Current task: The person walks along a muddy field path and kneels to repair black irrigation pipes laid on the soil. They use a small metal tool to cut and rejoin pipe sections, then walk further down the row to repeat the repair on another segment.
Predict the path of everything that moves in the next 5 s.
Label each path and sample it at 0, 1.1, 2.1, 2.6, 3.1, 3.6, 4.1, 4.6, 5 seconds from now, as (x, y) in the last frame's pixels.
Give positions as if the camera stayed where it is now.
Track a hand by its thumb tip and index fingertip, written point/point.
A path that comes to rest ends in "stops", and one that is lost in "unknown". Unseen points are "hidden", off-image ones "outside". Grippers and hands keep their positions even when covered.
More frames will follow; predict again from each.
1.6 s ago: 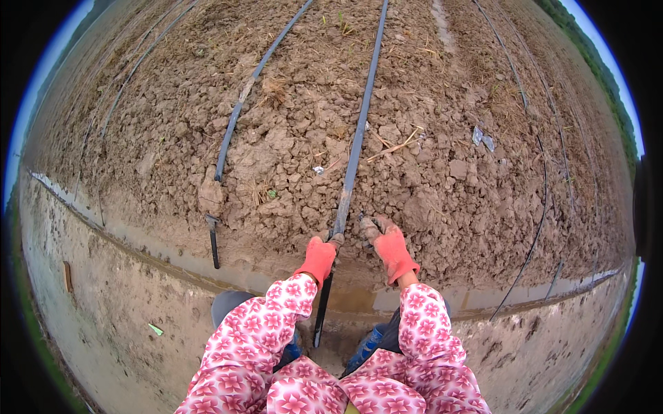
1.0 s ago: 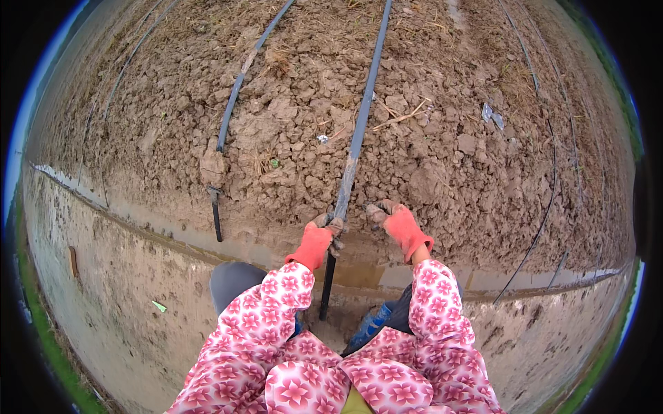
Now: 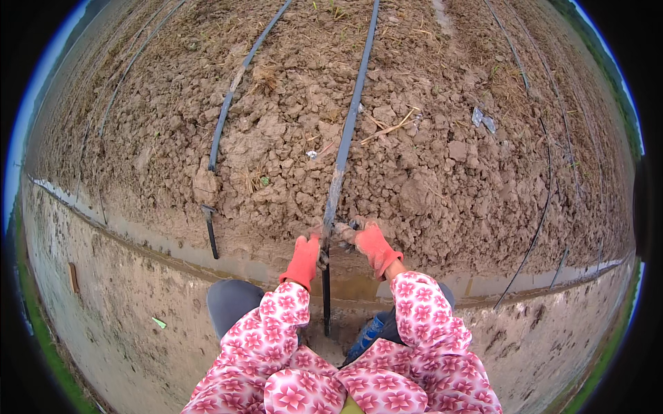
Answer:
black drip irrigation tape: (344, 148) (364, 138) (357, 149) (358, 146) (365, 144) (358, 137) (363, 130) stops
small dark anchor stake: (353, 225) (387, 209) (350, 217) (347, 221) (351, 222) hidden hidden hidden hidden
left hand: (326, 246)/(318, 235) (353, 188)/(345, 198) (341, 236)/(334, 234) (350, 234)/(341, 225) (348, 234)/(340, 226) (340, 233)/(341, 225) (332, 226)/(333, 232) (338, 226)/(341, 225) (338, 222)/(343, 222)
right hand: (347, 228)/(348, 224) (374, 208)/(374, 206) (350, 224)/(360, 214) (349, 222)/(356, 216) (350, 224)/(354, 219) (344, 222)/(345, 220) (354, 225)/(359, 227) stops

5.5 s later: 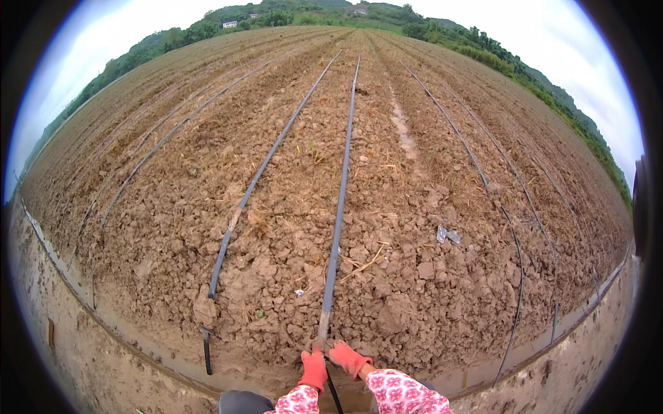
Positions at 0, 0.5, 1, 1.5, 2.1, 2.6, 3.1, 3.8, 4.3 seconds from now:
black drip irrigation tape: (333, 269) (328, 281) (318, 293) (318, 293) (324, 295) (327, 287) (322, 285) (305, 289) (305, 295)
left hand: (318, 343)/(320, 342) (323, 355)/(318, 342) (324, 354)/(319, 343) (322, 362)/(316, 345) (325, 354)/(314, 344) (329, 357)/(326, 356) (327, 364)/(323, 368) (333, 366)/(328, 370) (337, 364)/(329, 371)
right hand: (326, 354)/(326, 349) (326, 347)/(324, 348) (324, 345)/(328, 348) (322, 344)/(321, 347) (331, 354)/(329, 352) (328, 346)/(330, 347) (382, 305)/(401, 287) (389, 311)/(412, 299) (377, 309)/(391, 286)

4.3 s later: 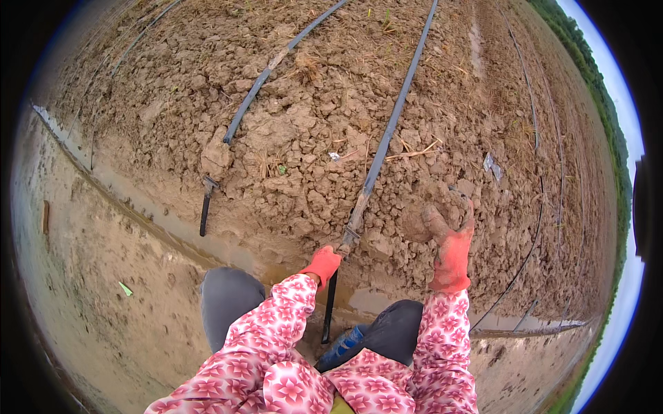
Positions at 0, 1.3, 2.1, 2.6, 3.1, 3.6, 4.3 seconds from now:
black drip irrigation tape: (378, 160) (381, 148) (414, 47) stops
large round soil clod: (420, 225) (365, 209) (358, 208) (366, 203) stops
left hand: (345, 251)/(332, 255) (346, 231)/(339, 215) (337, 228)/(331, 221) (342, 231)/(332, 223) (353, 373)/(325, 358) unknown
right hand: (433, 211)/(452, 191) (359, 221)/(372, 205) (356, 242)/(356, 238) (359, 231)/(361, 230) (358, 331)/(365, 316) outside outside/(449, 412)

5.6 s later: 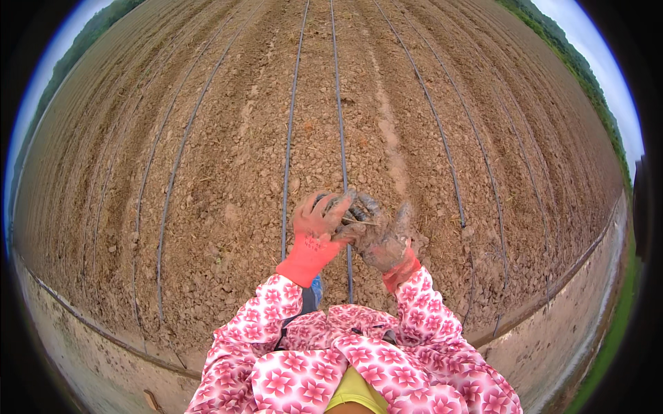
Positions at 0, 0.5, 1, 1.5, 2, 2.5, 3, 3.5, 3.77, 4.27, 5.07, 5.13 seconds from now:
bunch of dark anchor stakes: (350, 210) (355, 145) (357, 104) (302, 62) (313, 56) (331, 104) (331, 104) (333, 105) (332, 105) (333, 102) (315, 63) (317, 57)
flat soil clod: hidden hidden hidden hidden hidden (349, 96) (346, 98) (355, 102) (365, 105) (359, 101) hidden hidden
left hand: (346, 228)/(346, 205) (229, 97)/(211, 91) (355, 110)/(360, 103) (309, 66)/(304, 64) (316, 55)/(314, 58) (334, 103)/(333, 106) (335, 102)/(334, 106) (335, 103)/(333, 107) (335, 103)/(333, 107) (335, 100)/(334, 104) (318, 62)/(320, 65) (316, 54)/(317, 56)
right hand: (412, 205)/(362, 196) (392, 108)/(348, 101) (380, 100)/(350, 95) (390, 86)/(379, 90) (367, 83)/(364, 86) (355, 103)/(354, 108) (345, 100)/(345, 104) (356, 102)/(358, 107) (364, 105)/(368, 109) (344, 107)/(346, 103) (356, 118)/(358, 125) (355, 107)/(356, 114)

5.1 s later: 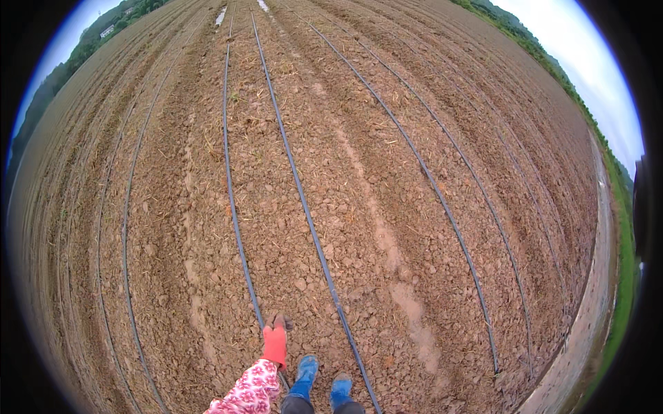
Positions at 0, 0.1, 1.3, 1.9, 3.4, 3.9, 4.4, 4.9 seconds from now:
bunch of dark anchor stakes: (282, 323) (281, 316) outside hidden hidden hidden hidden hidden
left hand: (286, 320)/(292, 319) (276, 311)/(280, 307) (524, 407)/outside unknown
right hand: (390, 397)/(392, 397) (387, 391)/(389, 390) outside outside outside unknown

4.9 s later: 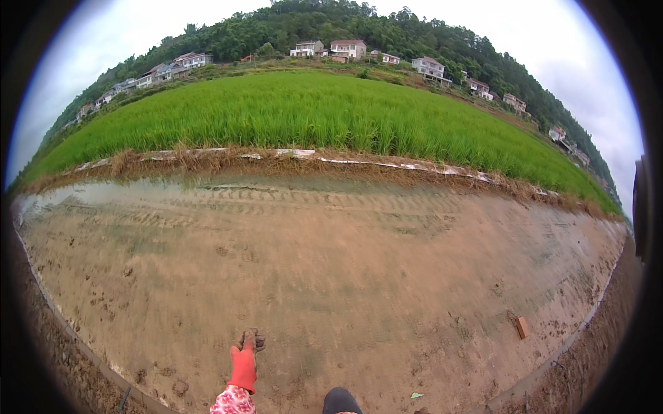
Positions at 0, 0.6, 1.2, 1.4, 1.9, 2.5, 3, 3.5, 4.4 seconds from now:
bunch of dark anchor stakes: (254, 339) hidden hidden hidden (115, 367) (148, 395) outside outside (98, 408)
left hand: (246, 333)/(254, 333) (192, 333)/(198, 333) (140, 311)/(146, 311) (126, 314)/(132, 314) (104, 367)/(111, 371) (140, 402)/(146, 401) outside outside outside
right hand: (415, 400)/(414, 403) (312, 289)/(315, 296) (241, 295)/(243, 301) (245, 294)/(246, 299) (191, 264)/(192, 269) (124, 301)/(130, 306) (101, 318)/(105, 321) (93, 328)/(97, 330) (76, 380)/(80, 376)

